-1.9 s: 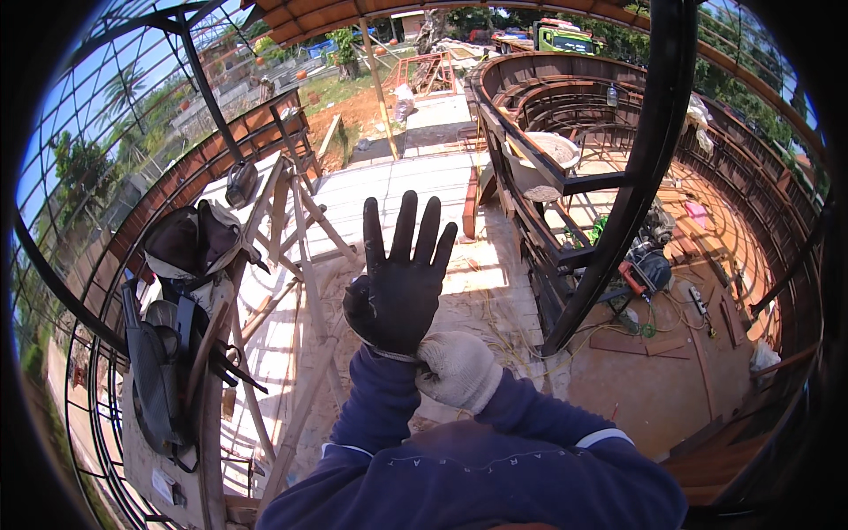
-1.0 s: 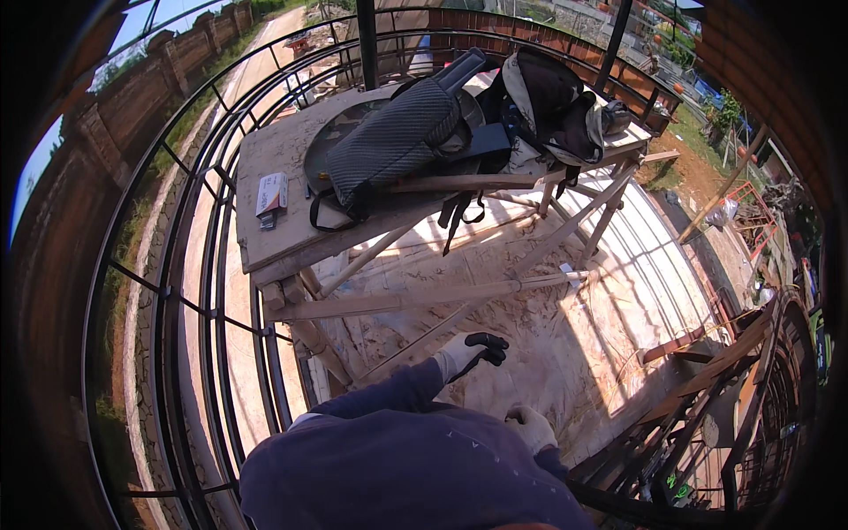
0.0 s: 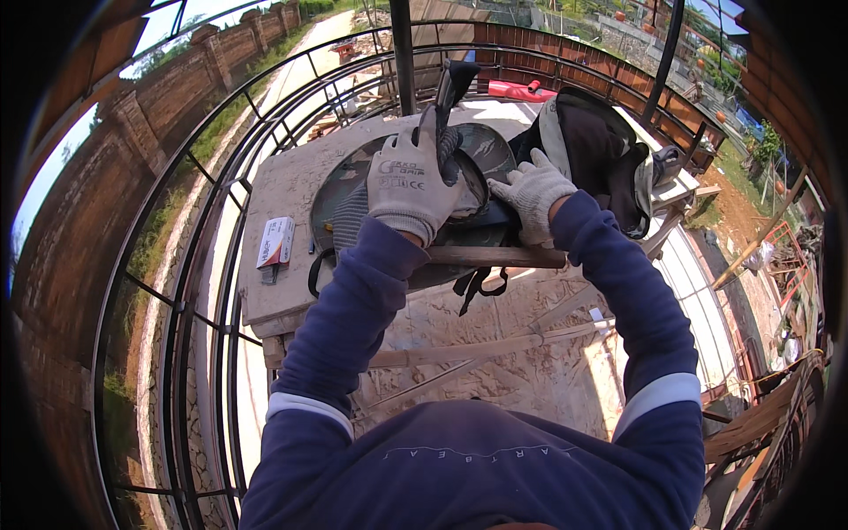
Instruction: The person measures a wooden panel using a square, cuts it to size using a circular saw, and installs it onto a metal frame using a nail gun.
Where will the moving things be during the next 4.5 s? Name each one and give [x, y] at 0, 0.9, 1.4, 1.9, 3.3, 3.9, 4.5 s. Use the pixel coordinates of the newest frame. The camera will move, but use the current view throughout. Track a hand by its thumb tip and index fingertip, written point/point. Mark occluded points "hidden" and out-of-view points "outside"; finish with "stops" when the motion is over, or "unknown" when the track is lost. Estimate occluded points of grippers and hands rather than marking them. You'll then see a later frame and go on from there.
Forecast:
gray textured sling bag: [417, 179] [383, 152] [367, 134] [345, 111] [350, 151] stops
black smartphone: [498, 209] [502, 171] [393, 174] hidden hidden hidden hidden
left hand: [457, 177]/[426, 108] [393, 181]/[363, 135] [359, 136]/[340, 107] [316, 51]/[300, 39] [260, 295]/[259, 275] [320, 249]/[304, 227] [314, 240]/[300, 231]
right hand: [533, 229]/[503, 183] [554, 190]/[526, 140] [413, 187]/[391, 169] [420, 108]/[418, 85] [476, 397]/[469, 378] [474, 408]/[472, 389] [476, 415]/[474, 398]

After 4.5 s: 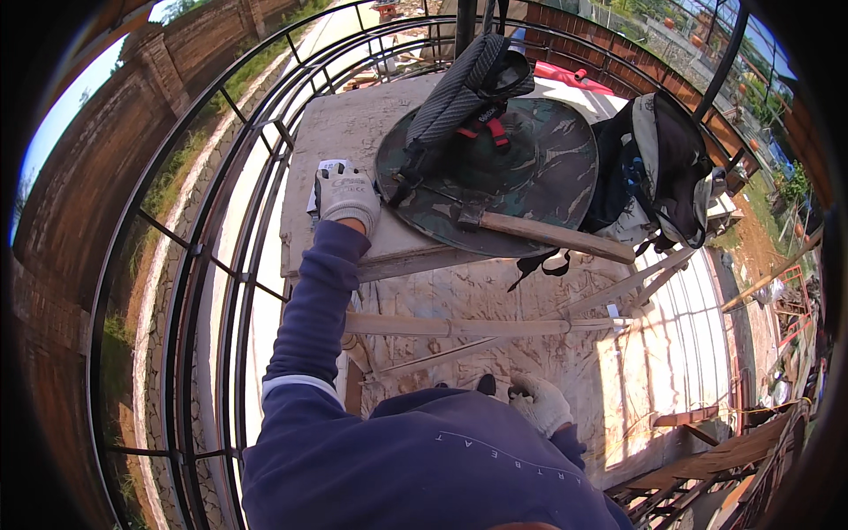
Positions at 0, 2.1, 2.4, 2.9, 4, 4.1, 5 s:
right hand: [519, 397]/[518, 379] outside unknown

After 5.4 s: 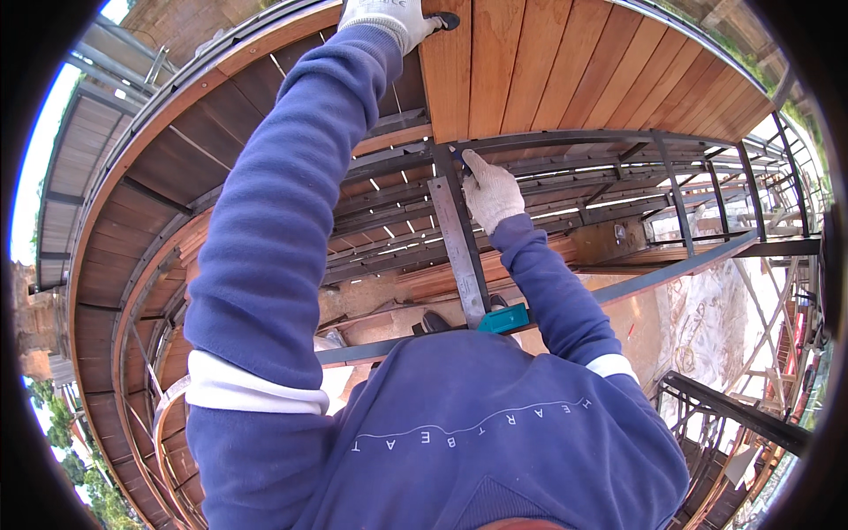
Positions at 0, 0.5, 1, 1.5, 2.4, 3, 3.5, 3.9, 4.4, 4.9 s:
blue pencil: [462, 160] [456, 162] hidden hidden hidden hidden [462, 159] [536, 214] [461, 172] [387, 221]
reddish wooden plank: [448, 72] [448, 72] [447, 72] [447, 72] [446, 70] [446, 71] [448, 70] [449, 65] [263, 183] [414, 478]
right hand: [472, 178]/[468, 157] [462, 173]/[463, 156] [460, 174]/[464, 157] [460, 175]/[463, 156] [457, 181]/[458, 157] [453, 177]/[452, 154] [470, 179]/[469, 156] [540, 241]/[544, 211] [495, 188]/[478, 163] [406, 164]/[387, 151]

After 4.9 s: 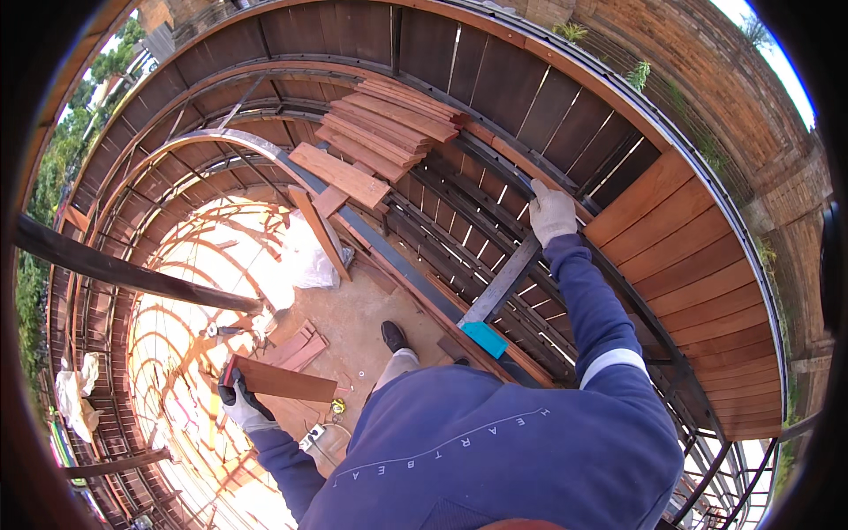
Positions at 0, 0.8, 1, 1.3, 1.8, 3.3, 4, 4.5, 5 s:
blue pencil: [496, 209] [382, 168] [377, 139] [387, 120] [370, 128] hidden hidden hidden hidden
reddish wooden plank: [282, 380] [317, 393] [314, 402] [316, 425] [319, 410] [231, 417] [253, 397] stops
angle grinder with circular saw blade: [227, 331] [227, 331] [227, 331] [227, 331] [227, 331] [227, 331] [225, 330] [233, 330] [242, 360]
left hand: [233, 373]/[229, 366] [302, 383]/[299, 373] [301, 395]/[298, 388] [304, 418]/[299, 412] [296, 411]/[292, 408] [256, 423]/[238, 436] [259, 394]/[248, 401] [248, 370]/[241, 377] [243, 360]/[245, 356]
right hand: [536, 201]/[535, 183] [411, 178]/[391, 159] [396, 150]/[382, 134] [401, 129]/[392, 116] [375, 129]/[368, 109] [216, 403]/[224, 406] [238, 337]/[237, 328] [240, 337]/[239, 334] [242, 350]/[241, 352]

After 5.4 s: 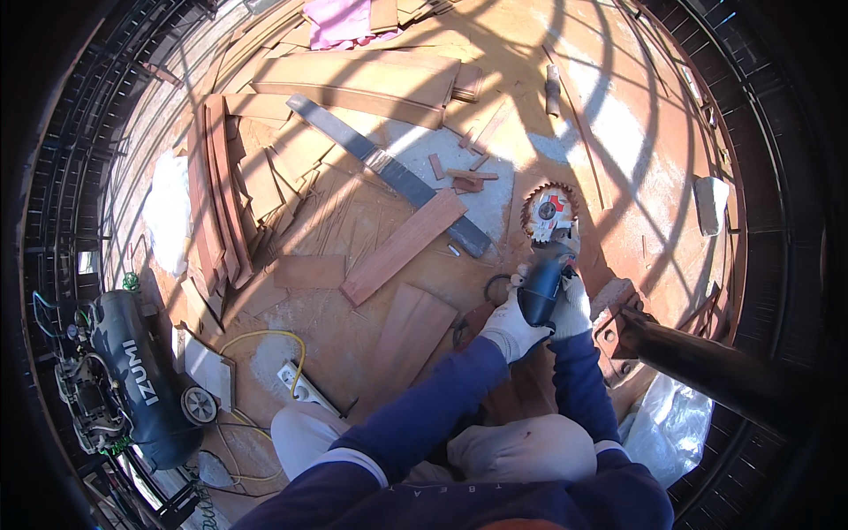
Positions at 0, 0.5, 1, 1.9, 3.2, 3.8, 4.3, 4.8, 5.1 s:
angle grinder with circular saw blade: [546, 258] [558, 262] [554, 256] [553, 237] [553, 233] [553, 231] [549, 228] [548, 228] [570, 230]
left hand: [546, 327]/[520, 283] [551, 329]/[519, 277] [484, 274]/[456, 238] [432, 251]/[423, 216] stops
right hand: [567, 269]/[537, 258] [575, 266]/[537, 262] [554, 267]/[543, 246] [542, 251]/[542, 233] [542, 248]/[540, 229] [542, 246]/[541, 226] [539, 245]/[537, 224] [537, 245]/[536, 223] [562, 247]/[559, 228]

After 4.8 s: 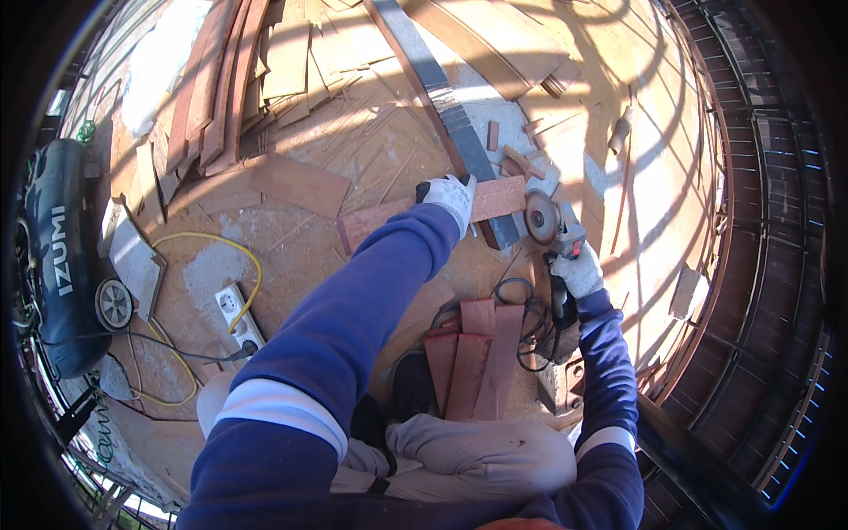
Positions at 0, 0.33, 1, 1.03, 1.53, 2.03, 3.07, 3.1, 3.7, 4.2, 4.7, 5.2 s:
angle grinder with circular saw blade: [562, 249] [582, 262] [579, 295] [578, 294] [568, 284] [566, 282] [560, 249] [560, 248] [557, 244] [584, 266] [576, 270] [579, 258]
left hand: [450, 221]/[459, 182] [450, 219]/[457, 181] [444, 217]/[448, 170] [444, 217]/[448, 170] [444, 219]/[449, 172] [443, 216]/[450, 169] [448, 220]/[456, 184] [449, 220]/[456, 185] [450, 221]/[458, 184] [453, 224]/[454, 179] [552, 350]/[538, 305] [551, 327]/[531, 291]
right hand: [553, 263]/[559, 241] [574, 276]/[579, 257] [572, 300]/[580, 288] [571, 300]/[579, 287] [560, 292]/[566, 281] [557, 290]/[564, 273] [554, 263]/[559, 252] [554, 263]/[558, 250] [551, 258]/[555, 243] [582, 280]/[581, 258] [586, 278]/[564, 261] [566, 275]/[565, 261]

